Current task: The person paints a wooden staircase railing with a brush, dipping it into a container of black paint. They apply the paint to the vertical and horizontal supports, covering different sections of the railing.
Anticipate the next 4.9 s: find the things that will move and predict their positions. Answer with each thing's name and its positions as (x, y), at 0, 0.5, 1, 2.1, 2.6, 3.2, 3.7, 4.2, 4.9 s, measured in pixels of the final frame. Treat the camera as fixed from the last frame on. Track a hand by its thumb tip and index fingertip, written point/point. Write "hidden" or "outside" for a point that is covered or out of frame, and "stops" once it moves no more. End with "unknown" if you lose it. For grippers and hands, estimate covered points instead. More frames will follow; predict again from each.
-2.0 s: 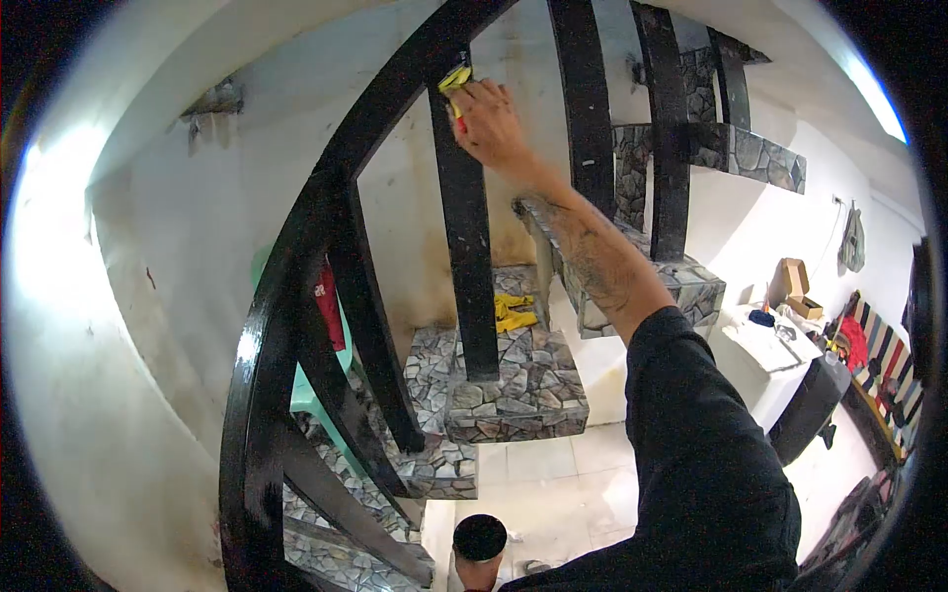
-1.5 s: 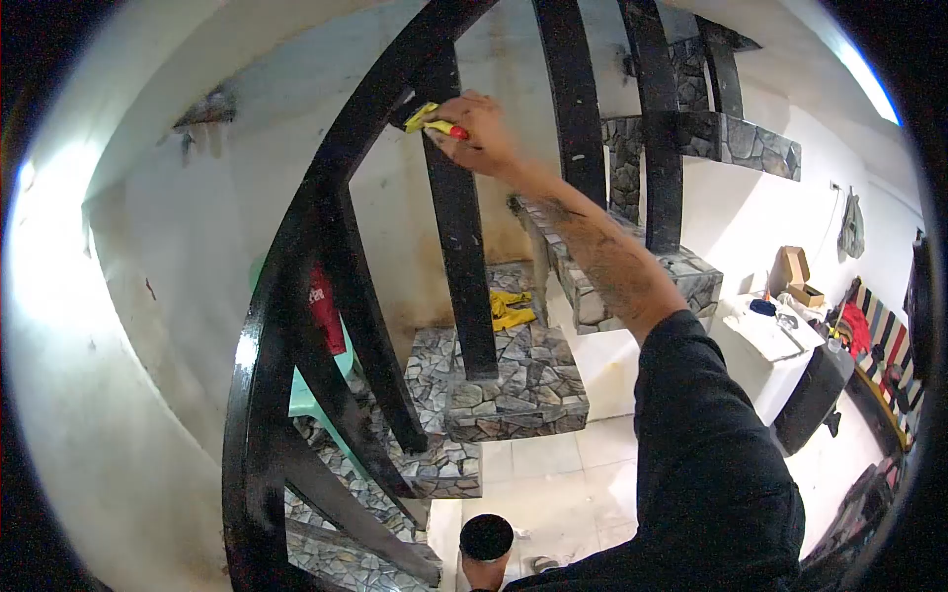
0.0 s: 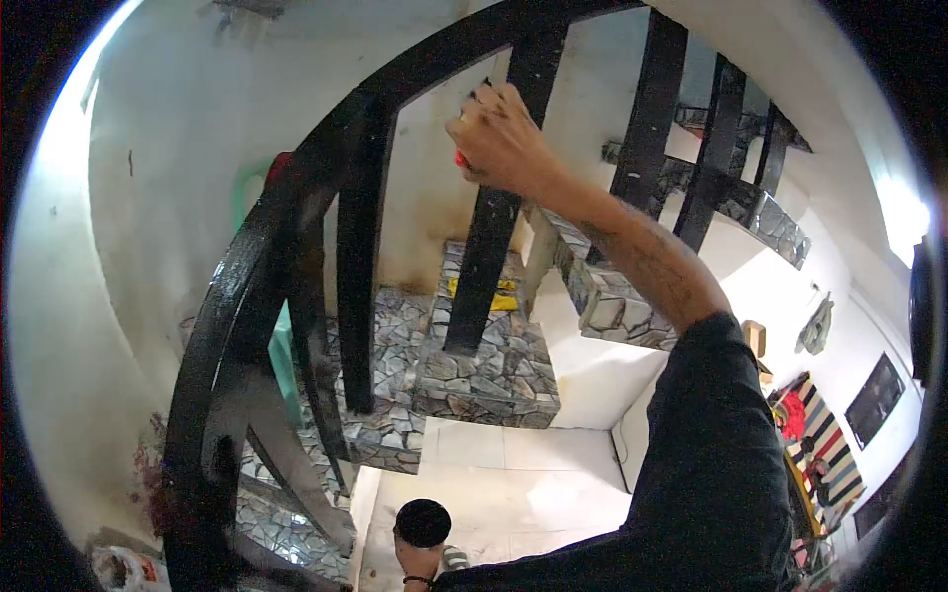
paintbrush with yellow and red handle: (471, 115) (467, 72) (548, 36) (564, 57) (558, 85) (566, 179) (541, 479) (629, 466) (630, 458)
black paint cup: (422, 525) (420, 529) (421, 528) (432, 525) (427, 524) (428, 520) (447, 530) (552, 497) (569, 506)
left hand: (444, 535)/(412, 518) (445, 539)/(411, 517) (444, 535)/(415, 517) (451, 537)/(421, 519) (449, 536)/(416, 516) (448, 534)/(419, 510) (455, 556)/(439, 534) (545, 521)/(535, 494) (558, 532)/(550, 503)
right hand: (462, 157)/(461, 136) (446, 111)/(453, 102) (525, 62)/(530, 45) (552, 80)/(559, 61) (568, 56)/(570, 61) (576, 198)/(578, 178) (569, 476)/(559, 474) (647, 455)/(643, 454) (657, 454)/(645, 456)

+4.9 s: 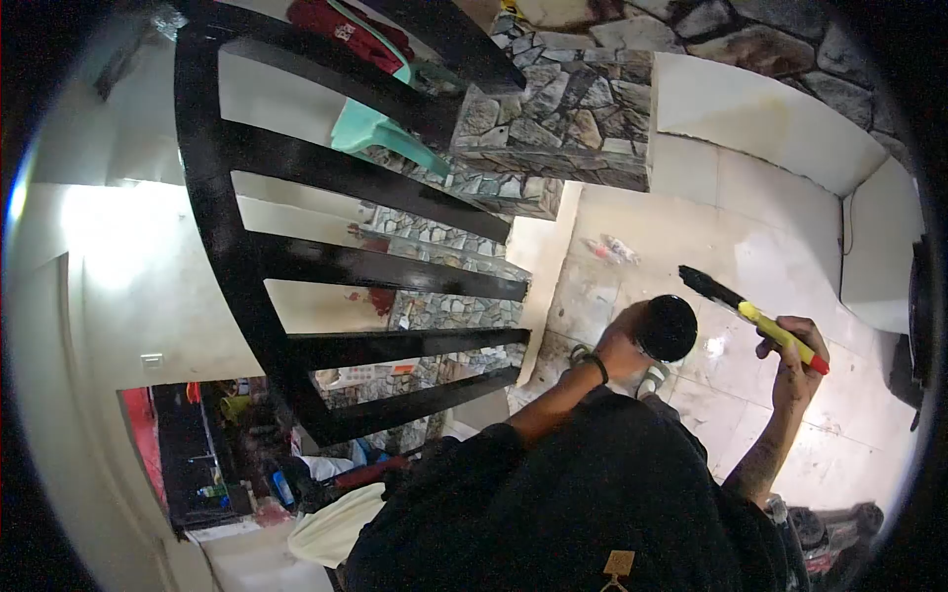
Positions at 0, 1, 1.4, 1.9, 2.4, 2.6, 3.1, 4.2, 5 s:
paintbrush with yellow and red handle: (751, 312) (756, 310) (748, 345) (784, 314) (784, 321) (786, 333) (782, 335) (618, 283) (481, 273)
black paint cup: (664, 329) (487, 206) (540, 38) (575, 14) (565, 31) (565, 31) (581, 8) (506, 241) (497, 268)
left hand: (656, 351)/(657, 307) (530, 262)/(531, 225) (581, 93)/(549, 47) (607, 74)/(562, 23) (440, 121)/(430, 99) (472, 140)/(464, 112) (628, 64)/(565, 15) (533, 271)/(495, 215) (514, 273)/(500, 237)
right hand: (791, 341)/(781, 325) (789, 329)/(769, 324) (766, 385)/(750, 373) (800, 363)/(785, 352) (800, 354)/(785, 345) (801, 355)/(787, 348) (798, 365)/(784, 353) (665, 333)/(654, 280) (481, 285)/(484, 266)

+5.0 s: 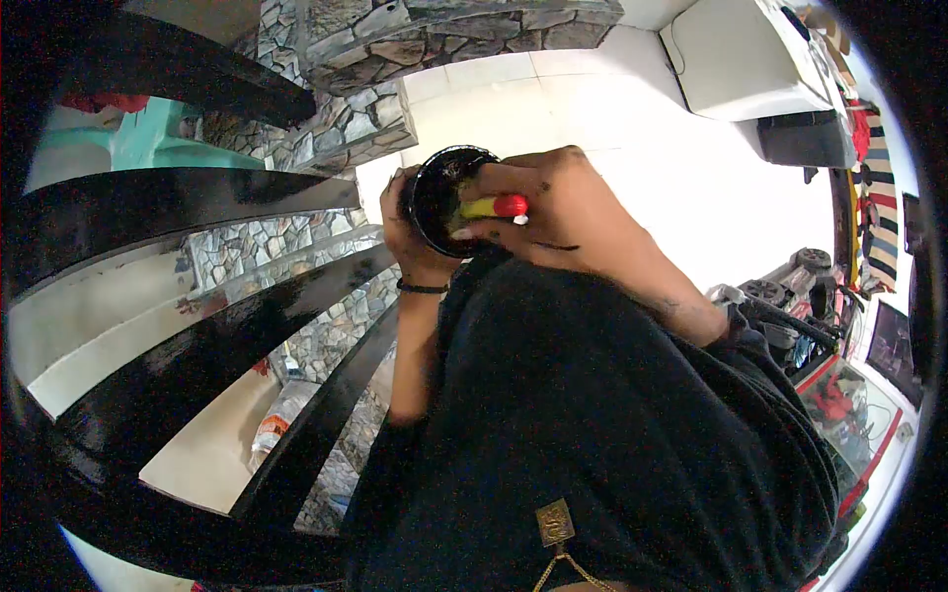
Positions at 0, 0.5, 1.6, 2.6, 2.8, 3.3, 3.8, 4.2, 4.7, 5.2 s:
paintbrush with yellow and red handle: (477, 207) (528, 189) (552, 164) (558, 216) (542, 214) (536, 199) (536, 175) (529, 180) (578, 179) (600, 178)
black paint cup: (453, 201) (437, 193) (469, 167) (498, 186) (502, 193) (452, 165) (470, 162) (478, 166) (500, 163) (535, 171)
left hand: (467, 201)/(413, 167) (470, 208)/(397, 168) (486, 178)/(429, 143) (509, 202)/(448, 151) (520, 210)/(453, 156) (483, 187)/(427, 151) (494, 178)/(434, 137) (497, 185)/(436, 136) (504, 173)/(456, 129) (511, 171)/(513, 124)
right hand: (487, 226)/(478, 193) (581, 197)/(569, 179) (608, 174)/(589, 162) (626, 266)/(596, 248) (602, 264)/(580, 255) (594, 288)/(592, 268) (604, 263)/(591, 234) (598, 248)/(584, 225) (637, 226)/(627, 213) (639, 203)/(636, 198)

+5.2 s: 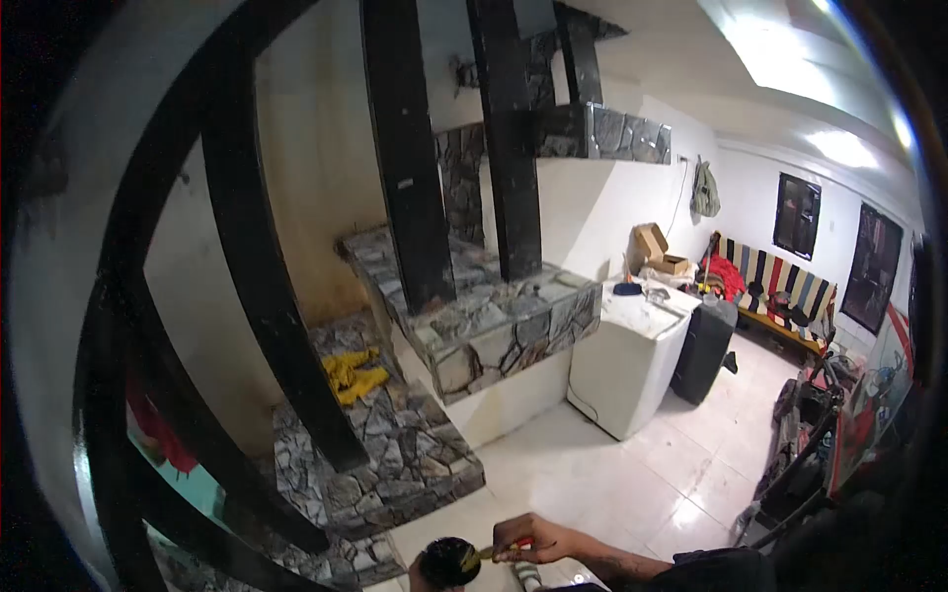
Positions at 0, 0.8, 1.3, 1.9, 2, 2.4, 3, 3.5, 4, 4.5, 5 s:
paintbrush with yellow and red handle: (477, 556) (458, 553) (447, 563) (439, 553) (444, 549) (431, 554) (438, 555) (458, 528) (417, 525) (409, 543) (343, 463)
black paint cup: (449, 564) (445, 564) (437, 561) (437, 564) (431, 564) (427, 565) (426, 570) (415, 561) (407, 557) (379, 567) (376, 572)
left hand: (444, 568)/(442, 547) (435, 565)/(438, 543) (446, 571)/(412, 554) (451, 572)/(413, 554) (449, 572)/(411, 555) (442, 572)/(406, 557) (436, 576)/(399, 563) (430, 567)/(388, 561) (424, 559)/(378, 555) (396, 578)/(354, 565) (398, 583)/(353, 569)
right hand: (499, 558)/(501, 556) (480, 555)/(478, 553) (470, 567)/(472, 562) (465, 560)/(465, 554) (469, 557)/(469, 550) (457, 563)/(457, 555) (468, 562)/(456, 545) (499, 506)/(480, 511) (461, 507)/(441, 508) (428, 544)/(430, 529) (354, 461)/(345, 446)

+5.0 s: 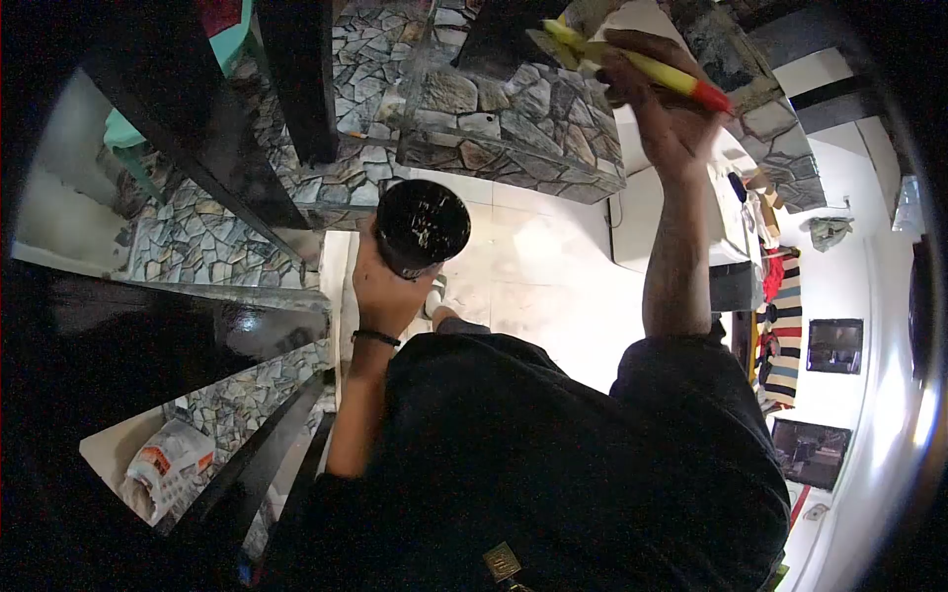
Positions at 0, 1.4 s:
paintbrush with yellow and red handle: (585, 53) (546, 43)
black paint cup: (421, 228) (403, 259)
left hand: (439, 260)/(389, 210) (418, 291)/(372, 248)
right hand: (618, 66)/(617, 41) (557, 54)/(552, 27)

